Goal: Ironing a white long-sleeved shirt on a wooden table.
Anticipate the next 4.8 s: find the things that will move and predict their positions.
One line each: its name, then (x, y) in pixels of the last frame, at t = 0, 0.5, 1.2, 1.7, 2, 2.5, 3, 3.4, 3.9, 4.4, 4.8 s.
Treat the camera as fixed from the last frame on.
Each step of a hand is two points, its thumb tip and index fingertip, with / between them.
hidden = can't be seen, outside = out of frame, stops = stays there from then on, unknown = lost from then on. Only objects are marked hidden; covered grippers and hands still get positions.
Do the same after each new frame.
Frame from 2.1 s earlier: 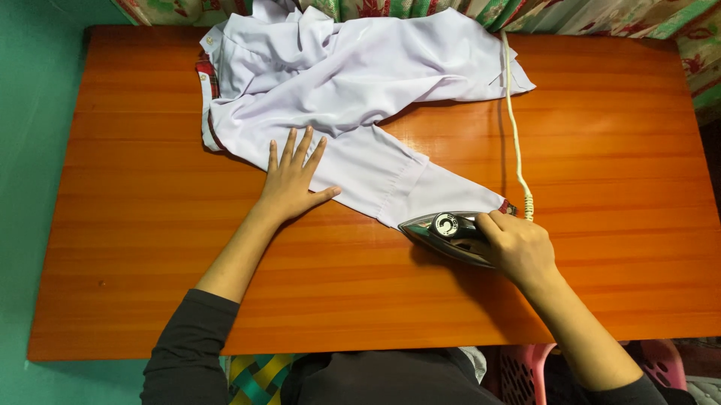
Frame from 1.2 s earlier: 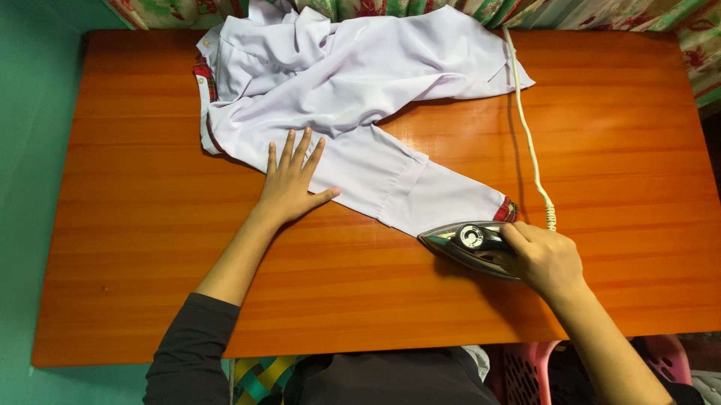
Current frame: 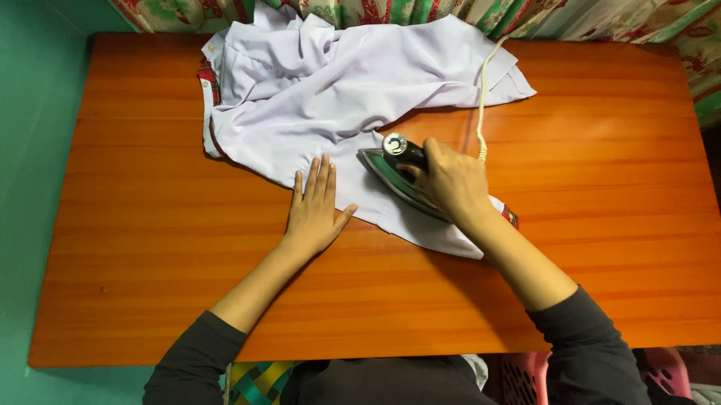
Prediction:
black and silver clothes iron: (410, 178) (410, 166) (407, 161) (408, 164) (410, 159) (427, 173) (430, 205) (430, 215) (441, 190) (460, 167) (512, 144)
left hand: (355, 207)/(330, 163) (357, 212)/(327, 163) (359, 214)/(328, 162) (359, 215)/(327, 162) (359, 216)/(328, 162) (359, 216)/(327, 162) (358, 215)/(328, 163) (358, 214)/(327, 161) (358, 215)/(328, 162) (357, 214)/(330, 164) (402, 209)/(394, 181)
right hand: (402, 168)/(432, 158) (403, 152)/(431, 144) (399, 148)/(429, 137) (401, 149)/(430, 142) (402, 143)/(430, 136) (419, 161)/(451, 152) (433, 205)/(449, 186) (438, 215)/(448, 194) (437, 180)/(471, 174) (454, 152)/(487, 150) (526, 135)/(553, 132)

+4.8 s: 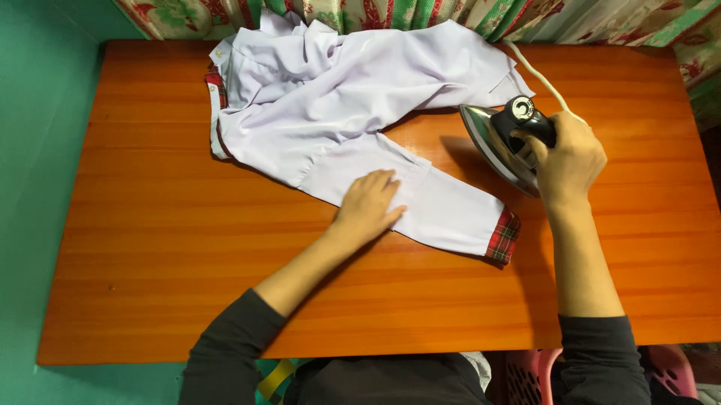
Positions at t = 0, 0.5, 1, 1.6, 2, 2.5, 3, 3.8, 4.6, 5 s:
black and silver clothes iron: (510, 144) (508, 151) (507, 158) (489, 164) (427, 182) (402, 158) (418, 169) (352, 182) (340, 190) (348, 197)
left hand: (403, 209)/(396, 181) (417, 196)/(409, 186) (413, 186)/(410, 180) (395, 200)/(385, 176) (361, 199)/(338, 154) (363, 203)/(335, 153) (349, 201)/(324, 152) (285, 179)/(281, 148) stops
right hand: (523, 134)/(550, 132) (517, 141)/(546, 145) (517, 148)/(546, 150) (493, 154)/(524, 152) (428, 176)/(452, 165) (401, 151)/(426, 142) (414, 159)/(441, 151) (346, 180)/(369, 161) (336, 191)/(357, 172) (343, 197)/(366, 178)

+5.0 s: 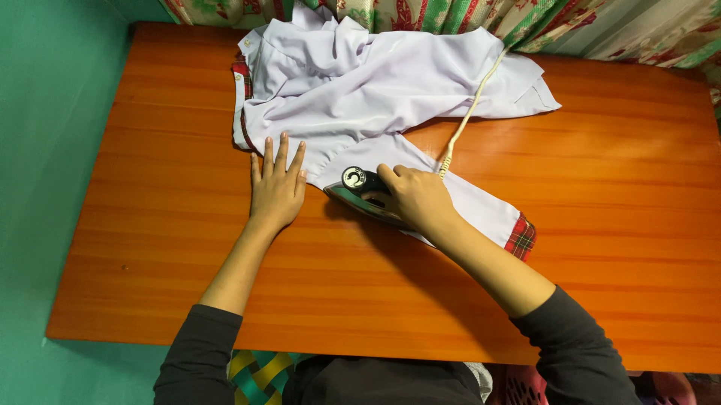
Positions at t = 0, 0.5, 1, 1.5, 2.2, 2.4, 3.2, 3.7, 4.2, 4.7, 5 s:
black and silver clothes iron: (371, 198) (358, 191) (376, 205) (358, 194) (405, 214) (391, 210) (374, 205) (358, 196) (422, 219) (399, 192) (418, 207)
left hand: (305, 173)/(303, 142) (304, 174)/(303, 143) (304, 174)/(302, 143) (304, 174)/(301, 143) (322, 185)/(299, 142) (314, 178)/(300, 142) (304, 173)/(299, 143) (302, 173)/(299, 143) (304, 173)/(298, 144) (343, 188)/(316, 155) (343, 190)/(315, 155)
right hand: (366, 197)/(390, 180) (353, 191)/(378, 175) (374, 203)/(396, 189) (350, 192)/(375, 177) (398, 213)/(427, 203) (384, 207)/(412, 196) (367, 202)/(393, 189) (352, 194)/(377, 181) (416, 213)/(447, 203) (391, 183)/(420, 174) (412, 196)/(442, 187)

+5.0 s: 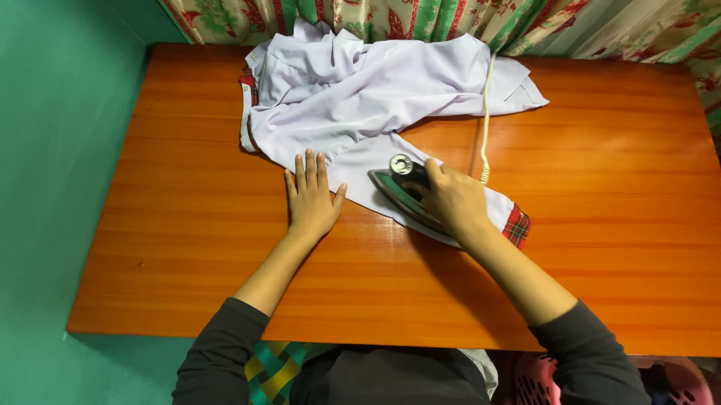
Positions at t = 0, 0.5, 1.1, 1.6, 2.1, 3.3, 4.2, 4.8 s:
black and silver clothes iron: (413, 196) (415, 179) (446, 182) (415, 164) (429, 159) (442, 213) (568, 134) (610, 107)
left hand: (344, 187)/(317, 155) (345, 187)/(317, 155) (345, 187)/(317, 155) (377, 196)/(352, 158) (376, 199)/(351, 160) (359, 196)/(347, 161) (375, 212)/(366, 173) (389, 219)/(387, 195)
right hand: (407, 185)/(434, 176) (408, 168)/(436, 162) (440, 170)/(470, 165) (410, 157)/(437, 147) (424, 150)/(451, 141) (437, 211)/(463, 196) (579, 124)/(602, 135) (632, 109)/(632, 126)

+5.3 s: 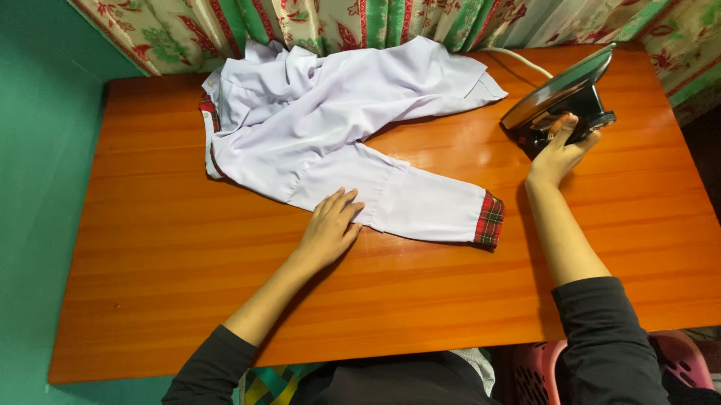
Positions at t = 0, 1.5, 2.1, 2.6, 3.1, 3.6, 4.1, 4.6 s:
left hand: (359, 225)/(360, 204) (362, 222)/(365, 213) (383, 206)/(380, 170) (352, 206)/(348, 169) (394, 202)/(391, 164) (374, 196)/(366, 159) (359, 200)/(340, 161) (383, 205)/(374, 165)
right hand: (576, 116)/(576, 125) (478, 163)/(508, 135) (401, 216)/(406, 179) (427, 225)/(439, 187) (401, 204)/(406, 168) (413, 210)/(424, 174) (427, 214)/(447, 175) (411, 215)/(423, 179)

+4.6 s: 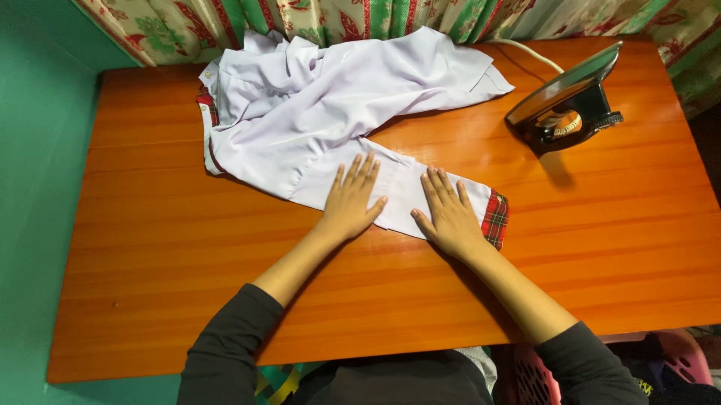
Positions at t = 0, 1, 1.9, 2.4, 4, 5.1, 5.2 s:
white long-sleeved shirt with plaid trim: (332, 117) (332, 117) (359, 121) (369, 161) (317, 158) (333, 145) (333, 148)
left hand: (385, 201)/(376, 161) (290, 179)/(263, 150) (330, 163)/(341, 152) (381, 266)/(405, 240) (1, 69)/(22, 69) (235, 156)/(241, 153) (262, 171)/(263, 166)
right hand: (414, 212)/(426, 175) (448, 219)/(469, 179) (445, 209)/(458, 172) (359, 168)/(354, 146) unknown

